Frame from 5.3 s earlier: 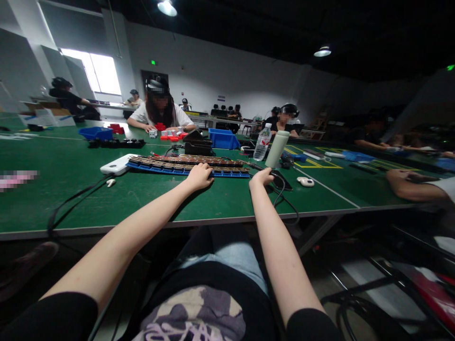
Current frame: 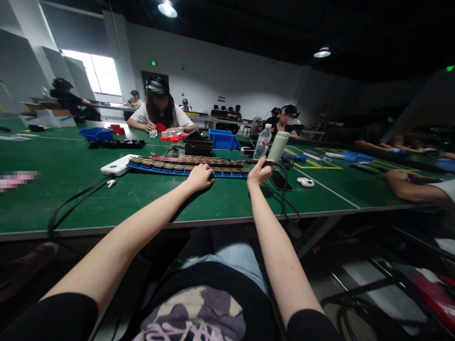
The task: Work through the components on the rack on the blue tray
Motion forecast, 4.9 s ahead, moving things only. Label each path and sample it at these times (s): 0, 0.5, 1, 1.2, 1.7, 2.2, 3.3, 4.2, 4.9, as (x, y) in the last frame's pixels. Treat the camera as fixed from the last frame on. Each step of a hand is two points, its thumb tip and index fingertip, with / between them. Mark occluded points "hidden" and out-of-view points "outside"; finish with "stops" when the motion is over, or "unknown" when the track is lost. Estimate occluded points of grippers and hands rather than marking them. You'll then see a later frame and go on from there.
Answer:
right hand: (264, 155)/(259, 159) (260, 151)/(255, 160) (259, 152)/(254, 159) (259, 151)/(255, 159) (261, 155)/(258, 162) (264, 159)/(262, 163) (266, 160)/(261, 163) (265, 163)/(261, 165) (267, 166)/(263, 167)

